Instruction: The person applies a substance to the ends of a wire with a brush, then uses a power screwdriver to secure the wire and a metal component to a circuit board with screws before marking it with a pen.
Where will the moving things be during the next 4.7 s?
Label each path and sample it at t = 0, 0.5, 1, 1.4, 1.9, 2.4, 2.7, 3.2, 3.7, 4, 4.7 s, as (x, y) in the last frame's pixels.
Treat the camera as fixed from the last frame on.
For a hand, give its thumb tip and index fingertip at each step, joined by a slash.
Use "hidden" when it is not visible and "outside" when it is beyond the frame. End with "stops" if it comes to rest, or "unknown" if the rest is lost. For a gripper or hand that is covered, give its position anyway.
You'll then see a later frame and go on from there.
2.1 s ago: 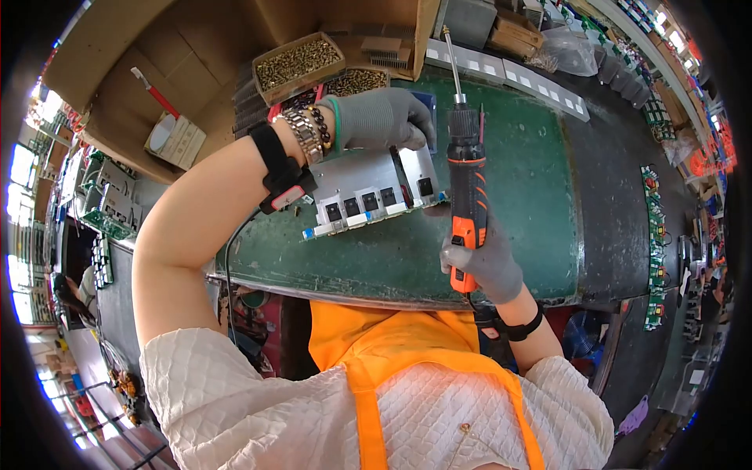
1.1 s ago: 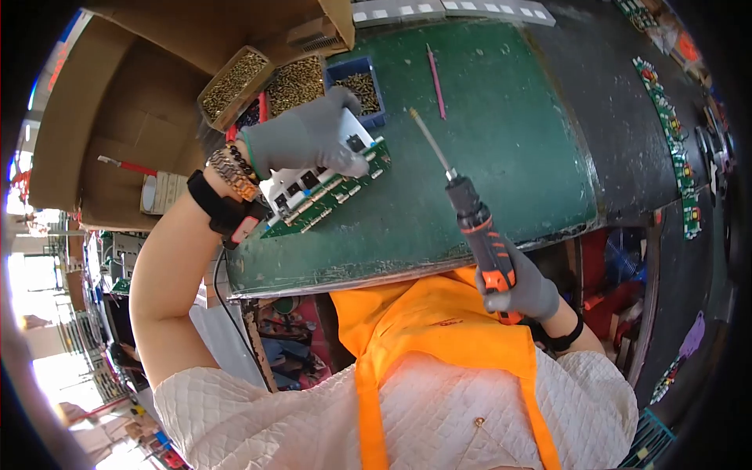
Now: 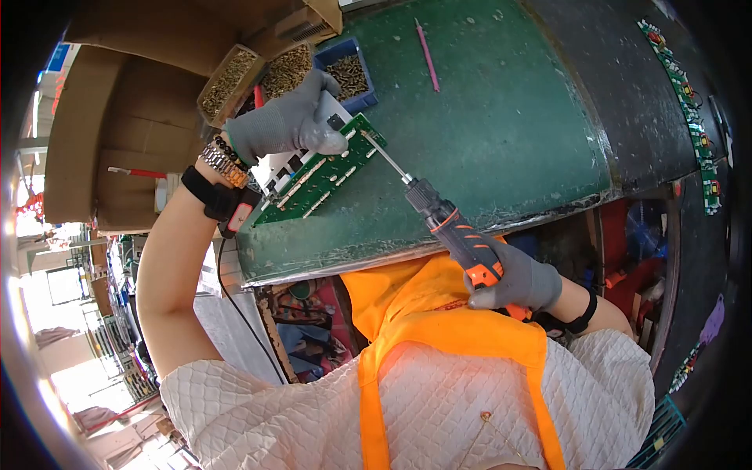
green circuit board with aluminum heat sinks: (311, 170) (311, 172) (306, 172) (310, 172) (303, 172) (274, 165) (274, 165) (274, 165) (274, 165) (274, 165) (301, 163)
black and orange power screwdriver: (454, 228) (451, 233) (446, 232) (442, 233) (415, 133) (361, 115) (357, 114) (340, 118) (336, 118) (338, 120) (443, 163)
small brass screw: hidden hidden hidden hidden hidden hidden hidden (224, 53) (217, 55) (216, 59) (332, 17)
left hand: (344, 144)/(333, 89) (345, 150)/(335, 97) (345, 146)/(332, 95) (347, 146)/(332, 93) (352, 155)/(336, 89) (293, 104)/(296, 92) (293, 99)/(296, 92) (219, 62)/(226, 56) (212, 58)/(220, 51) (212, 64)/(217, 52) (318, 102)/(331, 82)
right hand: (472, 307)/(453, 251) (468, 312)/(451, 253) (462, 309)/(452, 268) (458, 304)/(445, 269) (420, 232)/(416, 139) (361, 198)/(368, 124) (359, 197)/(370, 121) (359, 195)/(362, 120) (358, 197)/(357, 118) (360, 196)/(355, 118) (448, 259)/(440, 191)

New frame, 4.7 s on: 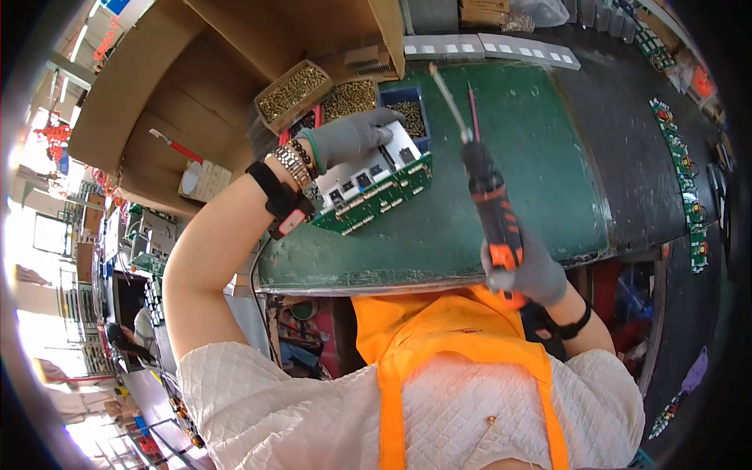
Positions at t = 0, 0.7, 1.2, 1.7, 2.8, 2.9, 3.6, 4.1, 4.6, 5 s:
green circuit board with aluminum heat sinks: (370, 182) (374, 189) (374, 189) (374, 189) (369, 183) (369, 182) (370, 185) (377, 188) (368, 213) (342, 278)
black and orange power screwdriver: (491, 206) (476, 268) (475, 267) (468, 271) (465, 277) (464, 278) (460, 277) (510, 269) hidden hidden
small brass screw: (432, 69) (406, 178) (406, 175) (406, 177) (409, 186) (410, 186) (409, 185) hidden hidden hidden
left hand: (394, 135)/(403, 121) (412, 169)/(400, 120) (415, 168)/(398, 124) (413, 164)/(398, 127) (394, 153)/(415, 139) (394, 156)/(413, 142) (393, 153)/(414, 133) (372, 215)/(368, 133) (371, 254)/(336, 196) (366, 287)/(330, 222)
right hand: (487, 281)/(482, 229) (475, 324)/(471, 280) (478, 323)/(472, 280) (473, 332)/(456, 301) (478, 344)/(462, 304) (470, 345)/(458, 303) (465, 340)/(453, 300) (517, 306)/(521, 264) (523, 161)/(514, 140) (488, 108)/(481, 107)

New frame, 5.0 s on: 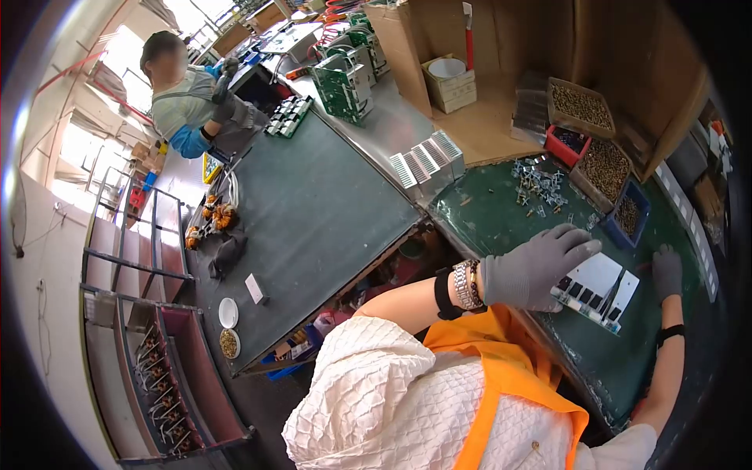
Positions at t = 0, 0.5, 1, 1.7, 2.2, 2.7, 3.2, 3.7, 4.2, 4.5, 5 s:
green circuit board with aluminum heat sinks: (593, 289) (581, 296) (570, 294) (565, 298) (564, 298) (564, 297) (564, 295) (555, 298) stops
pink pen-like pointed tool: (658, 260) (661, 259) (658, 293) (654, 292) (652, 297) (652, 297) (647, 298) (635, 291) stops
left hand: (557, 301)/(598, 243) (559, 304)/(596, 251) (568, 303)/(593, 243) (564, 311)/(593, 249) (563, 317)/(589, 251) unknown
right hand: (662, 264)/(659, 258) (651, 283)/(653, 278) (640, 280)/(629, 281) (618, 289)/(619, 291) (615, 292)/(617, 293) (616, 292)/(617, 293) (612, 293)/(612, 293) (595, 283)/(596, 285) stops

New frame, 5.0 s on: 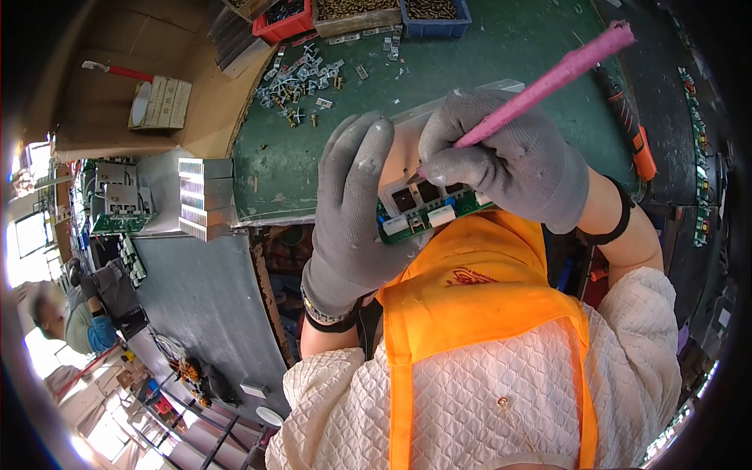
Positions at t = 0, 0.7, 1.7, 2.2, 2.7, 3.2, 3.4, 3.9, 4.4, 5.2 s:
green circuit board with aluminum heat sinks: (425, 181) (449, 154) (451, 99) stops
black and orange power screwdriver: (626, 120) (626, 120) (657, 184) (583, 258) (528, 283) (540, 304) (540, 308) (521, 266) (513, 260) (505, 259)
pink pen-like pointed tool: (526, 100) (537, 37) (529, 28) stops
screw with metal clamp plate: hidden hidden hidden hidden (465, 148) (468, 154) (482, 161) (481, 154) (474, 145) (479, 151)
left hand: (429, 211)/(382, 122) (421, 212)/(423, 157) (316, 82)/(320, 75) (383, 77)/(390, 68) (460, 152)/(469, 131) (457, 163)/(463, 137) (476, 169)/(484, 149) (451, 138)/(492, 96) (449, 137)/(491, 93) (453, 128)/(494, 94)
right hand: (431, 171)/(442, 157) (532, 34)/(525, 8) (644, 200)/(630, 161) (544, 302)/(550, 243) (510, 332)/(516, 265) (532, 347)/(511, 296) (532, 351)/(511, 304) (503, 308)/(506, 264) (495, 302)/(499, 263) (493, 308)/(485, 274)

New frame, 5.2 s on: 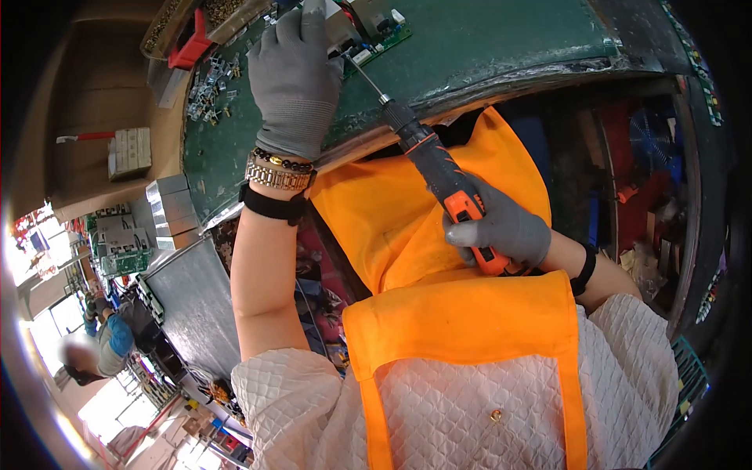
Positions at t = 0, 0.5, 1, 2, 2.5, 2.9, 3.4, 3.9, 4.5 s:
black and orange power screwdriver: (431, 160) (430, 158) (430, 158) (446, 153) (457, 151) (399, 160) (400, 171) (415, 184) (422, 178)
screw with metal clamp plate: hidden hidden hidden hidden hidden (231, 56) (235, 68) (241, 79) (255, 80)
left hand: (329, 54)/outside (331, 53)/outside (312, 46)/outside (312, 51)/outside (212, 55)/(213, 57) (212, 64)/(227, 51) (218, 78)/(232, 56) (228, 90)/(235, 67) (247, 86)/(240, 67)
right hand: (451, 237)/(440, 201) (448, 236)/(439, 202) (448, 236)/(441, 200) (483, 225)/(450, 189) (491, 251)/(467, 182) (436, 271)/(421, 175) (431, 278)/(420, 184) (470, 289)/(428, 217) (446, 274)/(443, 185)

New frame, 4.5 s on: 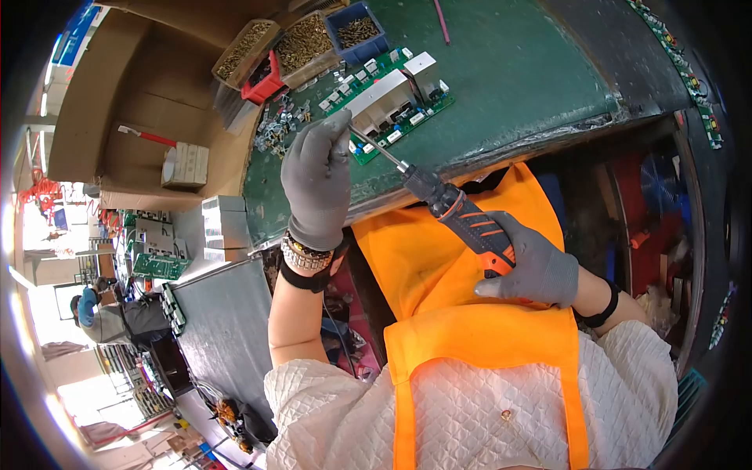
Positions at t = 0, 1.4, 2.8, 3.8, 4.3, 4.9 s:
black and orange power screwdriver: (463, 216) (457, 215) (447, 218) (445, 217) (493, 198) (501, 167)
screw with metal clamp plate: (350, 127) (379, 131) (380, 133) (381, 134) hidden hidden
left hand: (343, 130)/(340, 114) (371, 135)/(360, 87) (364, 137)/(361, 88) (354, 130)/(359, 86) (348, 41)/(349, 27) (359, 29)/(359, 25)
right hand: (479, 289)/(477, 223) (465, 271)/(467, 238) (454, 277)/(455, 245) (464, 268)/(448, 251) (515, 272)/(498, 221) (528, 242)/(507, 194)

